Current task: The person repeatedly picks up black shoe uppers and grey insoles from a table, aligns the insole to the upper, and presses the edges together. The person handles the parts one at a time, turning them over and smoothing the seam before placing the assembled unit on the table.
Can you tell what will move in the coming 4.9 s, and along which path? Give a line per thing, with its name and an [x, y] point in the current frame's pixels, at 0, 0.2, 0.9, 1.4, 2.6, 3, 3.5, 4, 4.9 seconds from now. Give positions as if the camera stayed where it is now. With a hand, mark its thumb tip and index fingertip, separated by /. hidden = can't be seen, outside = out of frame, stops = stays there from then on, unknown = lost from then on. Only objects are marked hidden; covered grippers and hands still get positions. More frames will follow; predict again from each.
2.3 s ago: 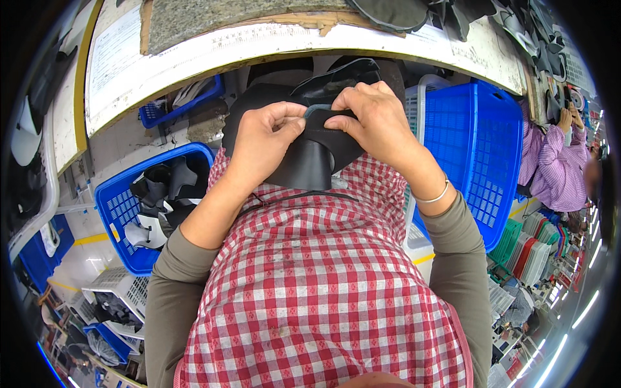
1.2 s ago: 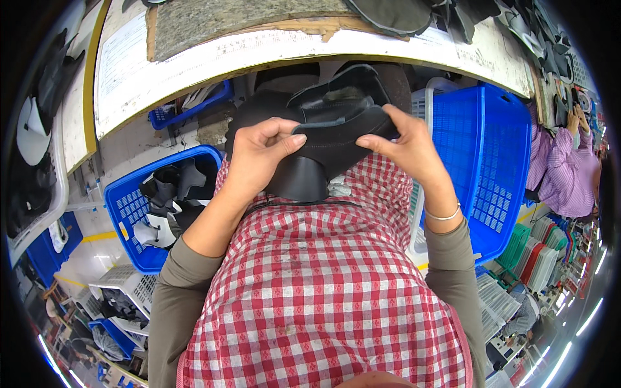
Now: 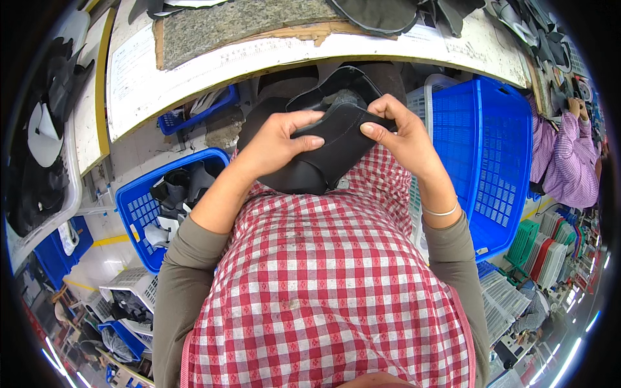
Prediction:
black shoe upper: [325, 141] [324, 138] [322, 139] [314, 144] [317, 154] [329, 144] [327, 129] outside outside
left hand: [324, 137]/[332, 120] [323, 112]/[329, 107] [324, 114]/[333, 108] [326, 130]/[319, 130] [338, 111]/[335, 104] [347, 140]/[341, 130] [312, 122]/[305, 115] [220, 71]/[192, 33] outside
right hand: [359, 127]/[366, 115] [359, 126]/[361, 112] [355, 125]/[365, 105] [340, 128]/[355, 118] [340, 122]/[349, 119] [359, 127]/[376, 124] [371, 138]/[375, 120] [265, 112]/[257, 80] [332, 23]/[324, 11]

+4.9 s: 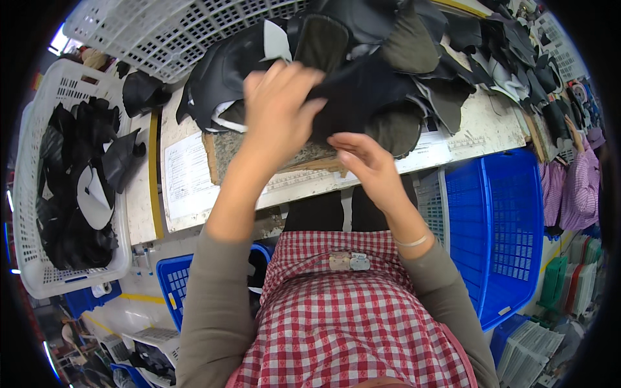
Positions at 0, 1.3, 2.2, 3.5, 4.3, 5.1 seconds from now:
black shoe upper: [349, 85] [319, 142] [333, 132] [329, 137] [331, 141] [287, 89]
left hand: [316, 106]/[319, 81] [279, 178]/[273, 160] [279, 195]/[288, 186] [303, 195]/[319, 179] [296, 207]/[308, 192] [366, 277]/[453, 273]
right hand: [342, 157]/[336, 142] [395, 144]/[370, 142] [341, 184]/[332, 161] [362, 167]/[353, 156] [362, 198]/[361, 190] [304, 140]/[310, 129]

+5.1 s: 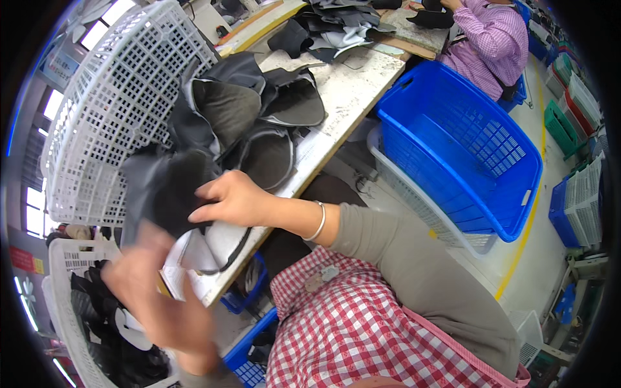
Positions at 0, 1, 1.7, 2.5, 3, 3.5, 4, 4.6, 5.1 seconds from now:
black shoe upper: [175, 199] [223, 205] [229, 222] [291, 255] [293, 251] [309, 245] stops
left hand: [209, 269]/[198, 237] [286, 252]/[289, 227] [230, 237]/[238, 228] [290, 271]/[298, 275] [284, 277]/[278, 262] [309, 267]/[305, 261] [310, 268]/[314, 254] [308, 266]/[312, 258] [308, 261]/[306, 260]
right hand: [200, 219]/[203, 210] [245, 179]/[241, 183] [246, 210]/[244, 207] [316, 268]/[319, 266] [315, 264]/[316, 262] [321, 256]/[326, 250] [318, 254]/[329, 252] [317, 257]/[326, 255] [324, 227]/[321, 221]

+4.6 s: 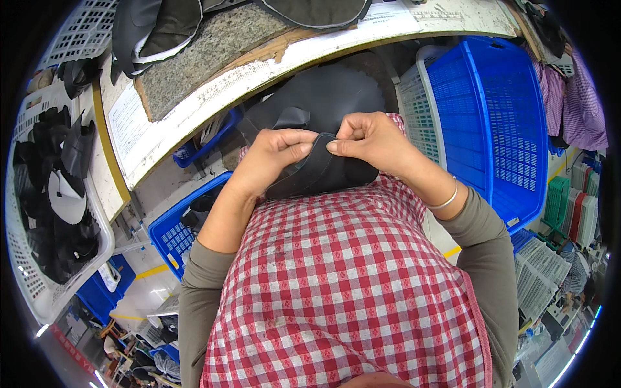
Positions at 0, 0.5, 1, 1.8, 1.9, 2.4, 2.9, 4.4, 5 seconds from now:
black shoe upper: [320, 124] [321, 128] [283, 165] [313, 165] [306, 166] [298, 159] [292, 157] [291, 157] [222, 170]
left hand: [311, 152]/[320, 144] [313, 145]/[310, 143] [245, 141]/[248, 136] [273, 138]/[284, 136] [270, 143]/[284, 139] [269, 140]/[284, 139] [260, 131]/[266, 139] [275, 140]/[269, 142] [185, 109]/[206, 111]
right hand: [330, 147]/[342, 149] [358, 114]/[354, 103] [299, 155]/[317, 149] [318, 163]/[316, 152] [313, 166]/[313, 156] [305, 161]/[307, 148] [298, 159]/[311, 149] [299, 157]/[311, 146] [281, 128]/[258, 76]

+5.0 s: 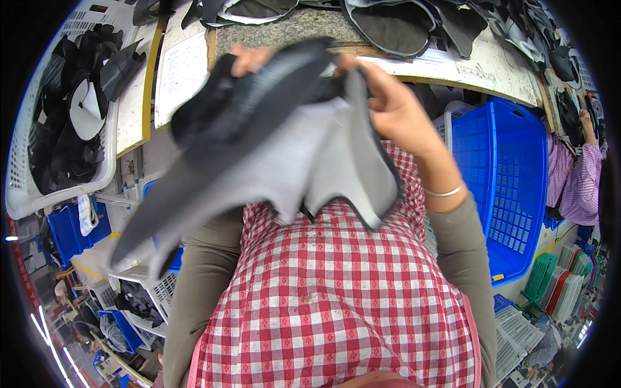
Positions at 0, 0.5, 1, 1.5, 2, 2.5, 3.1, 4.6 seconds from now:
black shoe upper: [277, 136] [349, 125] [349, 122] [360, 108] [351, 121] [360, 122] [364, 108] [348, 143]
left hand: [263, 69]/[277, 82] [324, 125]/[330, 101] [282, 109]/[286, 113] [344, 130]/[358, 114] [303, 172]/[311, 154] [341, 162]/[344, 154] [335, 113]/[345, 103] [339, 149]/[351, 140]
right hand: [352, 116]/[347, 68] [399, 143]/[397, 128] [400, 146]/[402, 126] [399, 160]/[407, 138] [392, 173]/[381, 148] [394, 165]/[392, 150] [362, 139]/[359, 137] [364, 157]/[363, 148]

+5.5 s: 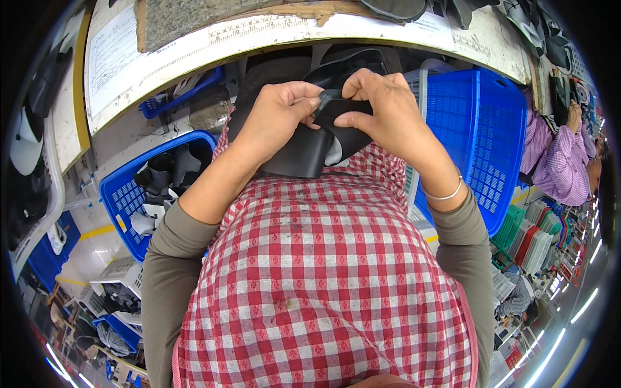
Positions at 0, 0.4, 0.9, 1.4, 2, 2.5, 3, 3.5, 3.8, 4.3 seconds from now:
black shoe upper: [315, 121] [316, 119] [317, 120] [326, 116] [326, 123] [331, 117] [324, 105] [326, 106] [326, 107] [320, 111]
left hand: [319, 99]/[327, 97] [316, 105]/[323, 99] [320, 111]/[327, 104] [314, 119]/[315, 108] [339, 123]/[342, 113] [341, 117]/[347, 103] [339, 81]/[339, 85] [338, 77]/[335, 80] [339, 79]/[340, 80] [330, 93]/[336, 83]
right hand: [339, 118]/[350, 97] [337, 115]/[349, 98] [338, 120]/[348, 101] [369, 121]/[385, 94] [362, 115]/[376, 92] [361, 111]/[374, 84] [355, 110]/[362, 92] [353, 102]/[355, 88] [349, 101]/[357, 88] [335, 101]/[347, 86]

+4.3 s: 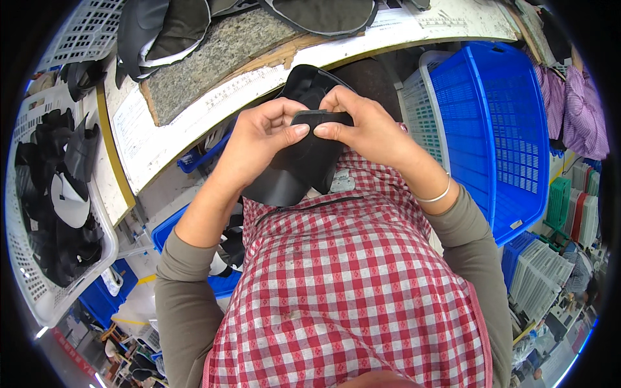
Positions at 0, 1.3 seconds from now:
left hand: [306, 128]/[311, 117] [304, 129]/[304, 137]
right hand: [316, 133]/[326, 115] [312, 162]/[326, 146]

